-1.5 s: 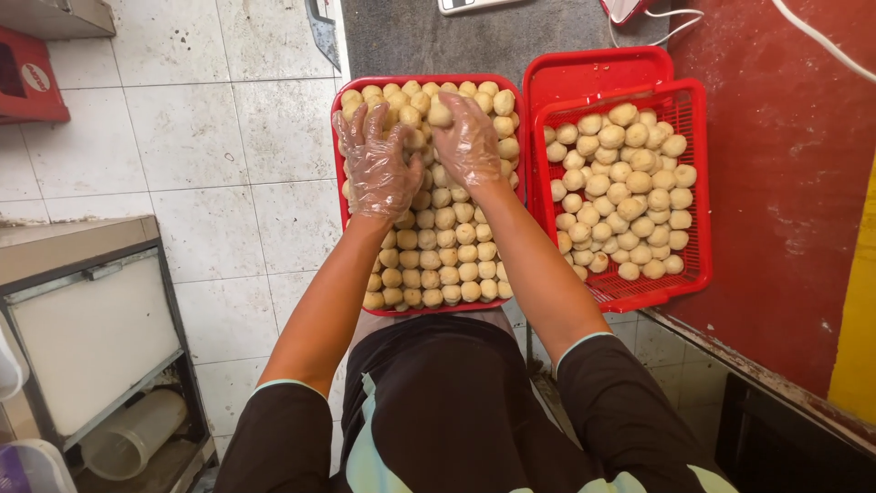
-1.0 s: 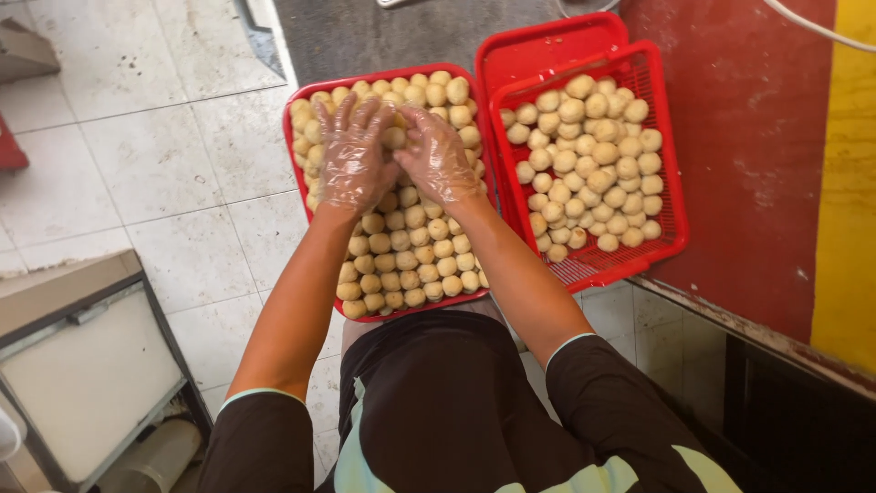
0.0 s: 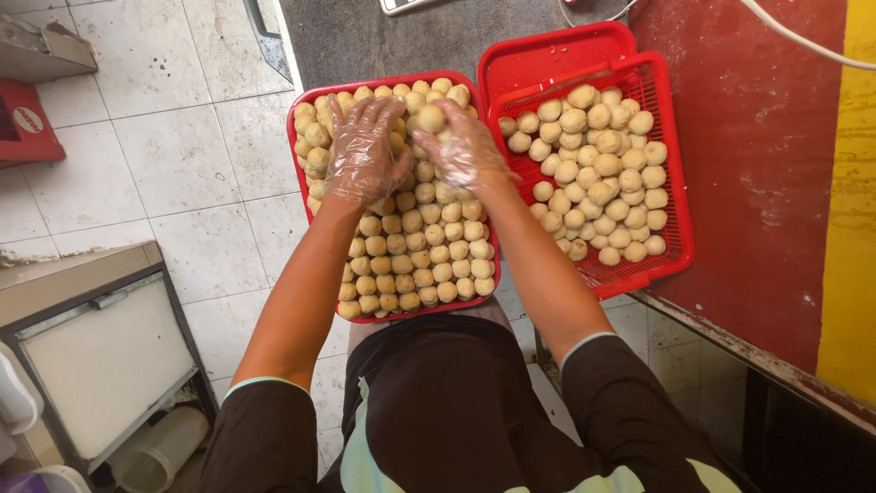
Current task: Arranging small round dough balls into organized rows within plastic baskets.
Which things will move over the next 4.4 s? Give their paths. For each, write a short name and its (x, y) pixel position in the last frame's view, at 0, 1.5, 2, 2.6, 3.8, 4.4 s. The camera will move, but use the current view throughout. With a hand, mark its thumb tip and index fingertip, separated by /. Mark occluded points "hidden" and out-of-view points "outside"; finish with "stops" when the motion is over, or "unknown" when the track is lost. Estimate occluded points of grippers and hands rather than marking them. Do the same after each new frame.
handful of dough balls: hidden hidden (561, 127) (488, 113) (455, 133) (455, 133)
left hand: (410, 159)/(402, 107) (422, 156)/(416, 109) (458, 152)/(445, 94) (447, 144)/(442, 103) (538, 139)/(533, 122) (533, 147)/(544, 128)
right hand: (409, 140)/(428, 110) (437, 123)/(428, 100) (549, 146)/(555, 120) (476, 118)/(479, 94) (548, 124)/(552, 127) (563, 129)/(557, 137)

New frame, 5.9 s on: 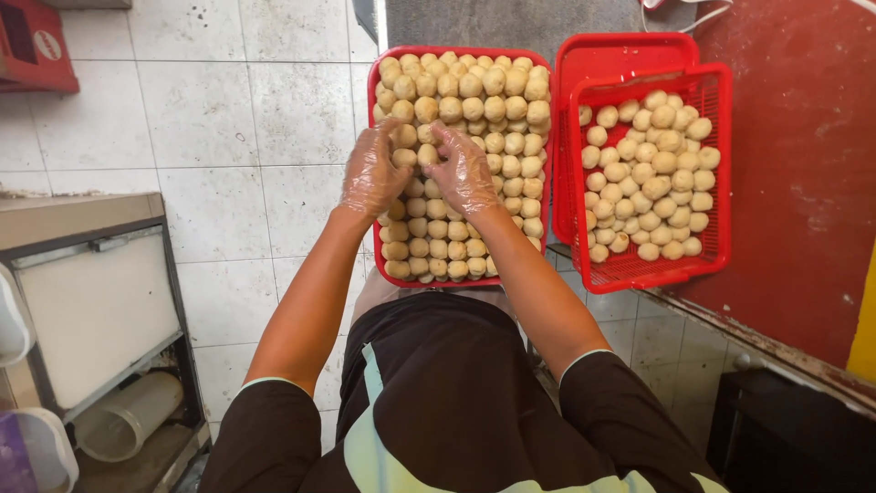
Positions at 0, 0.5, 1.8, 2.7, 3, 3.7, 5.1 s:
handful of dough balls: hidden hidden (642, 196) (489, 151) (500, 131) (534, 109) hidden
handful of dough balls: hidden hidden hidden hidden hidden (653, 155) (528, 158)
left hand: (407, 168)/(398, 120) (440, 169)/(421, 115) (621, 188)/(638, 147) (450, 173)/(470, 123) (481, 172)/(488, 128) (607, 196)/(618, 181) (502, 175)/(506, 143)
right hand: (423, 174)/(432, 127) (599, 164)/(621, 152) (624, 212)/(634, 183) (468, 167)/(475, 130) (501, 145)/(503, 114) (648, 146)/(659, 146) (517, 169)/(525, 144)

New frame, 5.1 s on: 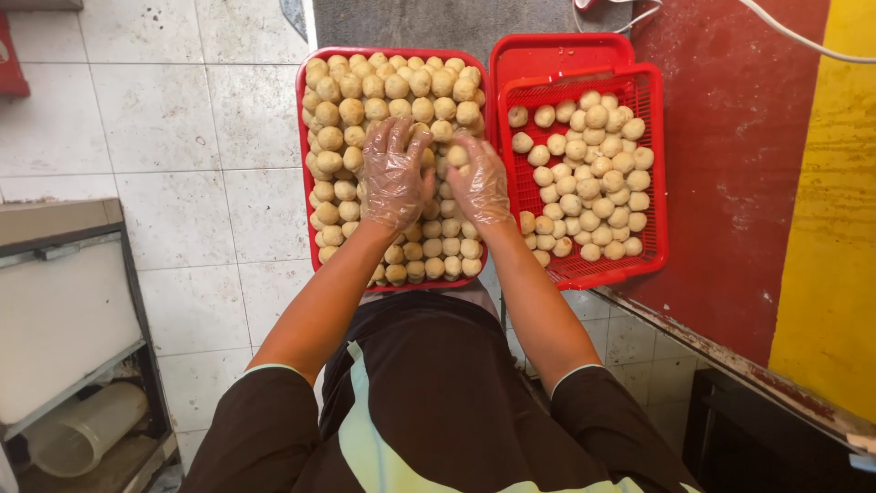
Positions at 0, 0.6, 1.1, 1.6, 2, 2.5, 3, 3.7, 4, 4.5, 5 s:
handful of dough balls: (457, 156) (469, 133) (471, 135) (471, 135) (471, 135) (471, 135) hidden hidden hidden hidden hidden
handful of dough balls: hidden hidden hidden (552, 173) (499, 157) (484, 189) (343, 201) (328, 182) stops
handful of dough balls: hidden hidden hidden (584, 190) (595, 191) (537, 205) (386, 196) (382, 176) stops
left hand: (431, 173)/(428, 140) (455, 163)/(457, 129) (548, 185)/(558, 163) (563, 182)/(564, 179) (519, 165)/(516, 152) (516, 191)/(505, 174) (360, 205)/(334, 184) (351, 202)/(318, 170) (387, 206)/(360, 176) (540, 231)/(534, 224) (537, 221)/(547, 201)
right hand: (448, 167)/(453, 142) (476, 142)/(480, 120) (577, 195)/(592, 180) (571, 209)/(572, 182) (581, 195)/(592, 172) (524, 217)/(535, 185) (381, 210)/(378, 184) (391, 203)/(397, 177) (557, 213)/(569, 202) (542, 254)/(554, 219) (553, 237)/(552, 217)

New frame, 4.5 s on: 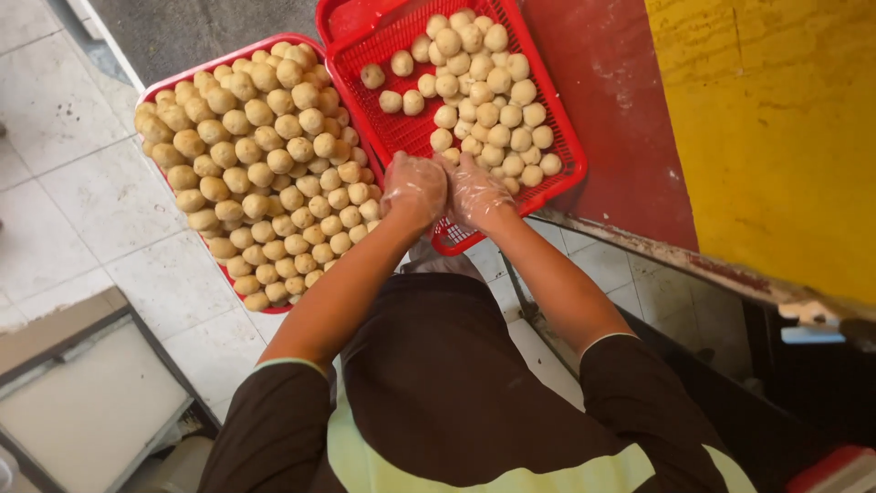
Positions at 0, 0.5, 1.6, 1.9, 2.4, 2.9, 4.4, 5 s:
handful of dough balls: (453, 159) (454, 172) (317, 169) (347, 173) (339, 168) stops
handful of dough balls: hidden hidden hidden hidden hidden (424, 150) (205, 248) (200, 249)
handful of dough balls: hidden hidden hidden hidden hidden (466, 117) (218, 249) (240, 249)
left hand: (435, 185)/(433, 178) (404, 181)/(403, 156) (295, 191)/(277, 181) (319, 191)/(305, 170) (335, 190)/(310, 160) (437, 153)/(425, 156) (219, 258)/(185, 251) (232, 257)/(183, 242)
right hand: (439, 209)/(440, 168) (446, 187)/(442, 166) (317, 187)/(315, 169) (331, 188)/(322, 159) (364, 162)/(364, 143) (453, 117)/(480, 110) (234, 256)/(218, 241) (241, 252)/(238, 227)

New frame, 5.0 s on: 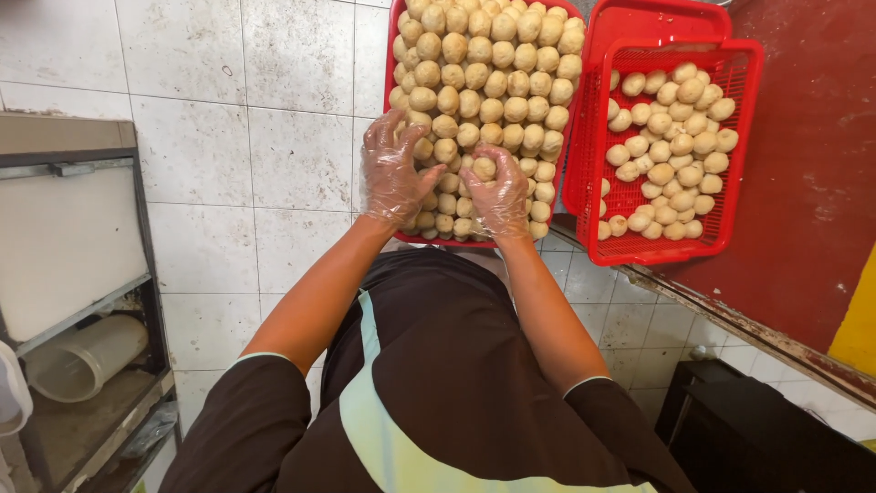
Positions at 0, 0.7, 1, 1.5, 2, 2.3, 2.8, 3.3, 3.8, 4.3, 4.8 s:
handful of dough balls: (483, 168) (464, 179) (471, 158) (505, 170) (521, 159) hidden hidden hidden hidden hidden hidden
handful of dough balls: hidden hidden hidden hidden hidden hidden (632, 198) (641, 194) (528, 160) hidden hidden
handful of dough balls: hidden hidden hidden hidden hidden hidden (681, 197) (673, 195) (616, 181) (565, 169) (552, 162)
left hand: (441, 169)/(424, 133) (440, 165)/(439, 141) (447, 167)/(443, 140) (479, 173)/(474, 146) (517, 176)/(529, 148) (634, 218)/(653, 194) (627, 210)/(629, 200) (640, 198)/(647, 191) (539, 174)/(544, 163) (546, 173)/(555, 156) (548, 179)/(556, 143)
right hand: (459, 169)/(475, 146) (442, 181)/(462, 159) (457, 166)/(475, 142) (482, 175)/(504, 155) (573, 165)/(579, 157) (657, 220)/(706, 190) (639, 235)/(674, 190) (652, 212)/(669, 190) (595, 180)/(623, 155) (554, 173)/(572, 156) (547, 173)/(555, 155)

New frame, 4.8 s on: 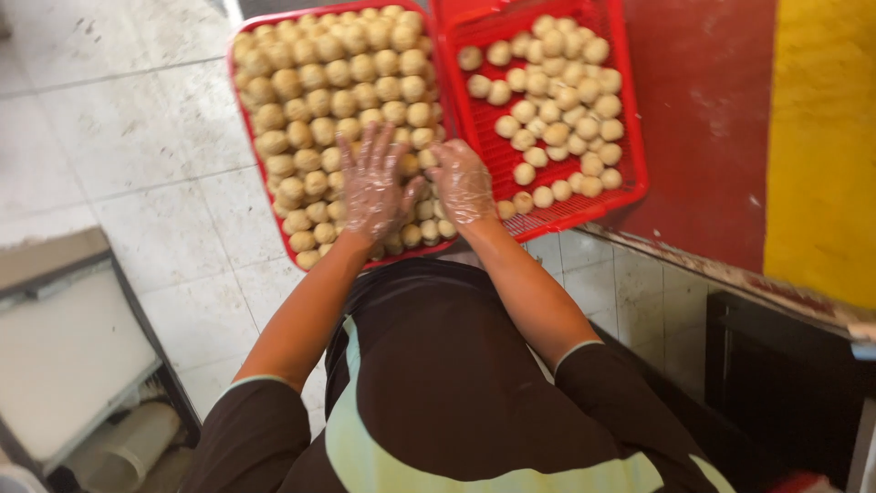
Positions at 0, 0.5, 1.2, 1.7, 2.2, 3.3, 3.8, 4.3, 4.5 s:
handful of dough balls: hidden hidden (530, 165) (405, 198) (286, 214) (292, 238) (290, 237) (294, 256) (294, 256)
handful of dough balls: hidden hidden (555, 183) (483, 180) (321, 204) (334, 228) (347, 238) (326, 226) (327, 225)
left hand: (422, 178)/(409, 144) (526, 192)/(530, 154) (531, 188)/(543, 172) (425, 202)/(396, 183) (302, 223)/(277, 215) (312, 247)/(285, 229) (303, 252)/(276, 232) (307, 267)/(287, 246) (310, 266)/(282, 246)
right hand: (429, 170)/(429, 150) (587, 173)/(585, 156) (573, 199)/(557, 165) (473, 197)/(486, 163) (313, 225)/(305, 192) (320, 242)/(315, 221) (325, 251)/(323, 229) (308, 266)/(295, 243) (354, 237)/(356, 222)

